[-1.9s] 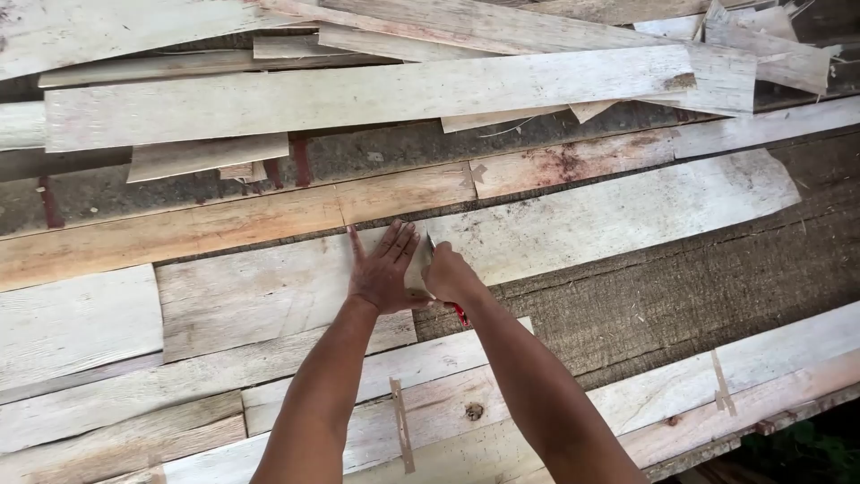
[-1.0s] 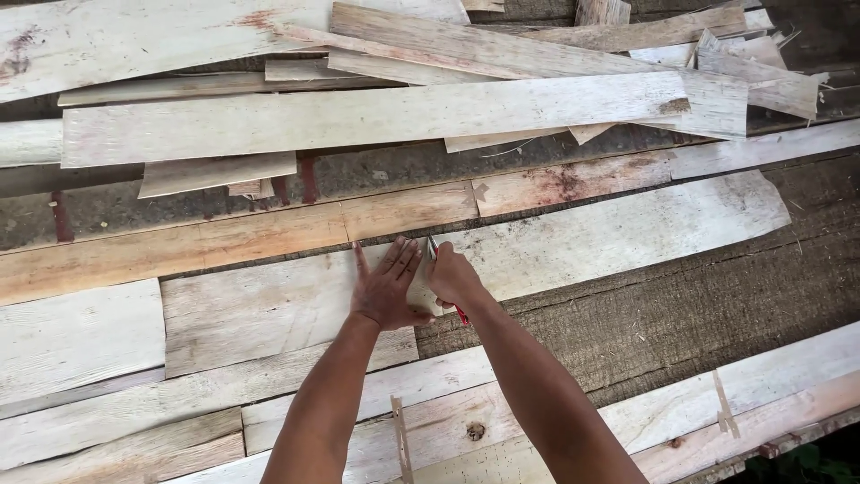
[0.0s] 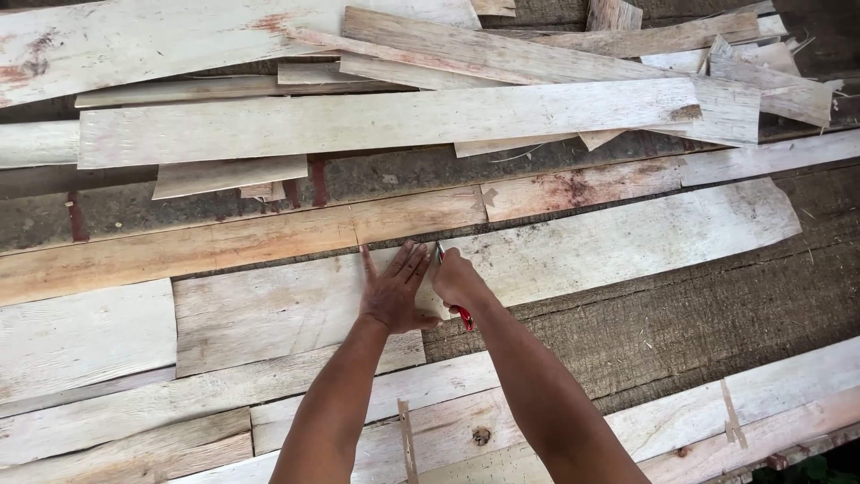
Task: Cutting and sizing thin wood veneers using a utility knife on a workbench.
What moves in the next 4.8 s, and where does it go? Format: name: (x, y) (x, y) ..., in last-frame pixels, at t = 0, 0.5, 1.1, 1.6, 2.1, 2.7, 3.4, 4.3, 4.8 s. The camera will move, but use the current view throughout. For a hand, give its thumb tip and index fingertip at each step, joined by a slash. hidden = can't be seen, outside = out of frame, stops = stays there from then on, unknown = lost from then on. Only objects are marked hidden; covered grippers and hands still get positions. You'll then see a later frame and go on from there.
red utility knife: (454, 289) (458, 303) (510, 322) (538, 306) (533, 296) (543, 304) (454, 286) (451, 289) (456, 297)
long pale speckled veneer strip: (621, 243) (621, 243) (621, 243) (662, 236) (691, 173) (634, 229) (620, 235) stops
right hand: (436, 267)/(445, 265) (438, 288)/(449, 286) (505, 298)/(511, 304) (535, 278)/(552, 286) (516, 275)/(531, 275) (530, 283)/(542, 289) (445, 262)/(450, 269) (443, 263)/(448, 261) (443, 277)/(448, 276)

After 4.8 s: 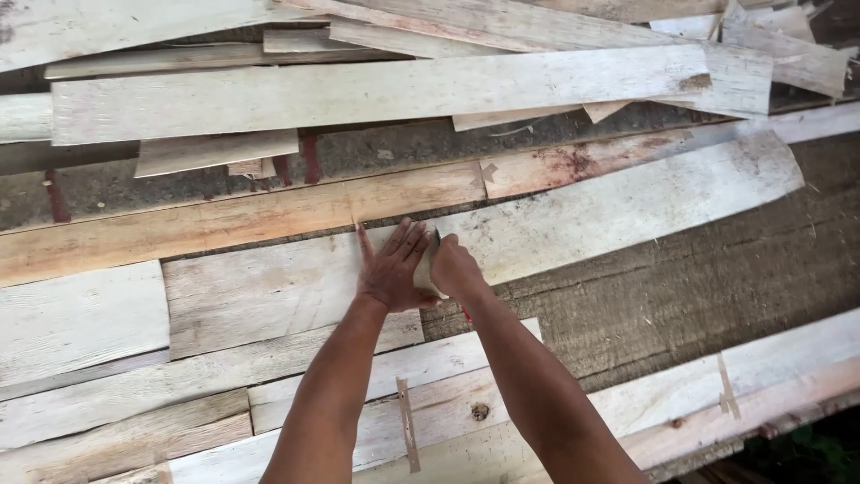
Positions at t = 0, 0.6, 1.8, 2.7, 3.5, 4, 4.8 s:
red utility knife: (451, 276) (446, 266) (450, 268) (456, 281) (532, 287) (550, 243) (579, 236)
long pale speckled veneer strip: (618, 212) (618, 212) (618, 212) (618, 212) (650, 202) (616, 126) (636, 133)
right hand: (438, 256)/(444, 254) (434, 239)/(440, 245) (435, 236)/(442, 240) (438, 262)/(442, 260) (531, 255)/(544, 266) (531, 226)/(547, 218) (566, 213)/(585, 212)

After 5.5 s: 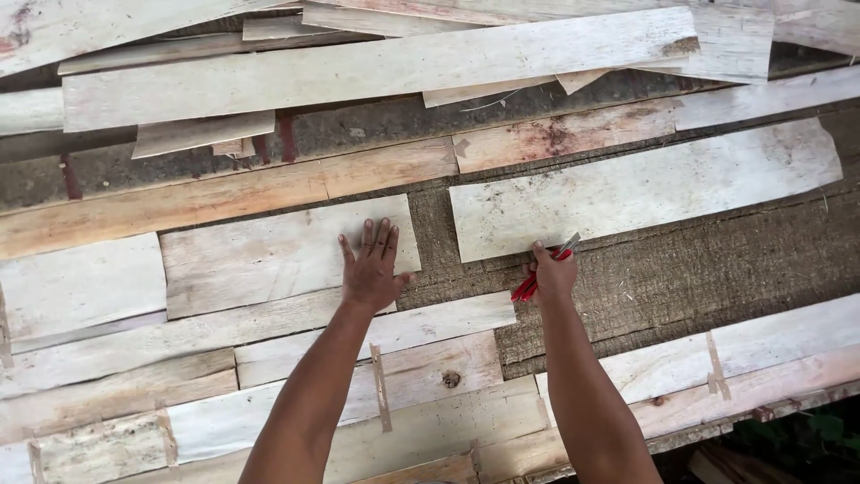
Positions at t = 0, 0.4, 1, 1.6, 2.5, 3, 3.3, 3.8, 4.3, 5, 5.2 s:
red utility knife: (546, 268) (545, 267) (545, 268) (546, 269) (413, 262) (408, 262) (405, 266) (404, 266) (404, 264) (413, 267) (413, 266)
long pale speckled veneer strip: (645, 188) (648, 188) (647, 189) (652, 186) (627, 193) stops
left hand: (416, 278)/(396, 229) (415, 270)/(396, 226) (412, 273)/(397, 229) (376, 267)/(350, 229) (309, 258)/(277, 225) (311, 272)/(274, 226) (307, 278)/(270, 227) (303, 279)/(278, 234) (260, 290)/(249, 252) (270, 295)/(252, 253) (271, 300)/(250, 253)
right hand: (536, 244)/(546, 249) (539, 243)/(549, 251) (539, 241)/(549, 249) (542, 239)/(548, 252) (390, 264)/(389, 222) stops

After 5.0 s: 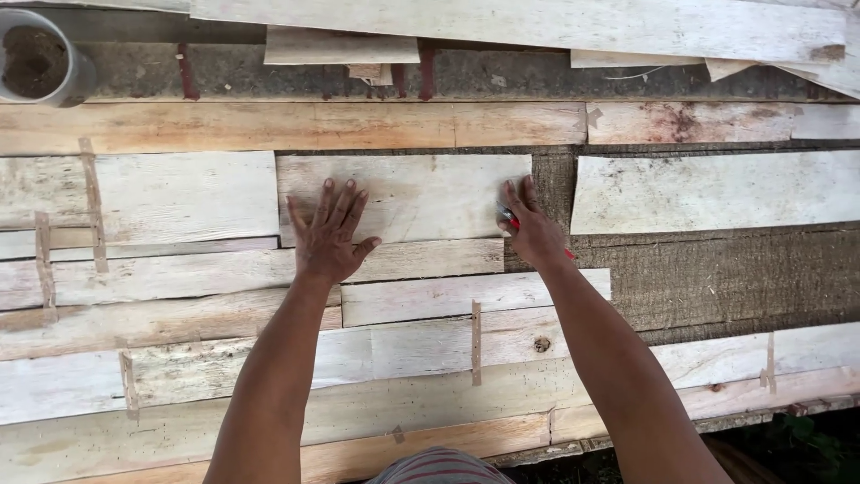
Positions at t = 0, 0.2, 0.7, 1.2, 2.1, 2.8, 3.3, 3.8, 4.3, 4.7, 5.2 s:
red utility knife: (525, 231) (527, 230) (514, 259) (513, 260) (513, 255) (514, 256) (514, 257) (511, 256) (494, 251) (575, 251) (650, 251)
long pale speckled veneer strip: (746, 191) (746, 191) (746, 191) (746, 191) (746, 191) (746, 191) (746, 191) (746, 191) (746, 191) (746, 191) (764, 188)
left hand: (379, 238)/(366, 191) (380, 243)/(365, 191) (380, 244)/(365, 190) (380, 245)/(365, 190) (380, 242)/(366, 192) (380, 240)/(366, 191) (380, 241)/(366, 192) (381, 237)/(363, 190) (392, 227)/(361, 190) (474, 244)/(461, 215) (570, 251)/(550, 221)
right hand: (499, 225)/(507, 182) (498, 225)/(505, 182) (492, 255)/(493, 235) (488, 254)/(496, 239) (489, 251)/(501, 242) (489, 252)/(500, 240) (489, 252)/(495, 223) (488, 248)/(493, 220) (480, 246)/(482, 216) (554, 231)/(558, 219) (660, 221)/(663, 232)

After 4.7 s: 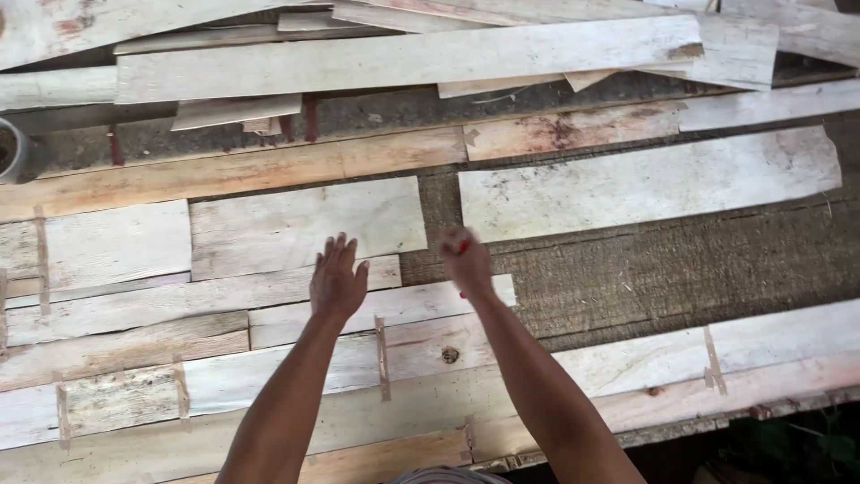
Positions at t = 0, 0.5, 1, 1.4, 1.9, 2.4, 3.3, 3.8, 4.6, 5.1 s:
red utility knife: (462, 262) (554, 257) (536, 305) (540, 380) (631, 330) (698, 317) (685, 304) (743, 288) (773, 203) (753, 191)
long pale speckled veneer strip: (649, 186) (651, 185) (619, 232) (607, 269) (622, 254) (670, 287) (620, 246) (650, 219) stops
left hand: (366, 264)/(354, 240) (453, 261)/(438, 237) (427, 291)/(400, 260) (436, 335)/(434, 309) (421, 318)/(414, 303) (454, 345)/(456, 328) (472, 289)/(466, 287) (512, 270)/(486, 283) (729, 240)/(729, 186) (721, 242)/(716, 186)
right hand: (437, 245)/(445, 235) (557, 227)/(563, 237) (530, 273)/(538, 276) (542, 344)/(545, 334) (655, 293)/(643, 291) (721, 275)/(707, 289) (693, 267)/(694, 278) (727, 265)/(727, 259) (770, 199)/(763, 207) (746, 193)/(747, 199)

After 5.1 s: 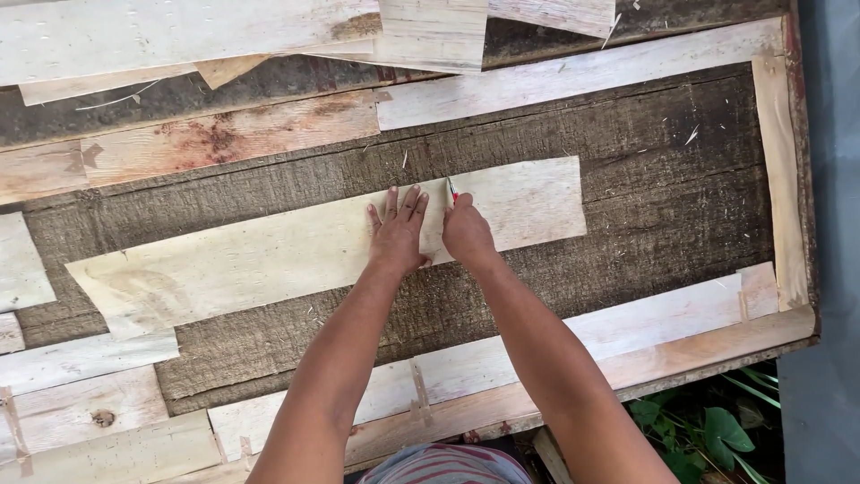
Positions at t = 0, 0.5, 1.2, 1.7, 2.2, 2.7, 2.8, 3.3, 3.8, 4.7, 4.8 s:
red utility knife: (458, 206) (459, 215) (474, 292) (479, 236) (462, 209) (461, 209) (461, 209) (464, 227) (470, 253) (475, 288) (473, 289)
left hand: (428, 265)/(425, 198) (430, 264)/(423, 199) (430, 265)/(424, 198) (430, 266)/(427, 196) (430, 265)/(427, 196) (430, 267)/(426, 196) (430, 266)/(426, 196) (430, 271)/(426, 196) (431, 268)/(426, 193) (433, 274)/(454, 224) (432, 275)/(453, 225)
right hand: (446, 209)/(457, 213) (450, 219)/(460, 220) (464, 298)/(480, 285) (470, 240)/(476, 244) (454, 211)/(461, 217) (453, 211)/(461, 216) (453, 211)/(460, 215) (449, 208)/(456, 208) (452, 239)/(454, 240) (457, 271)/(466, 267) (459, 268)/(469, 267)

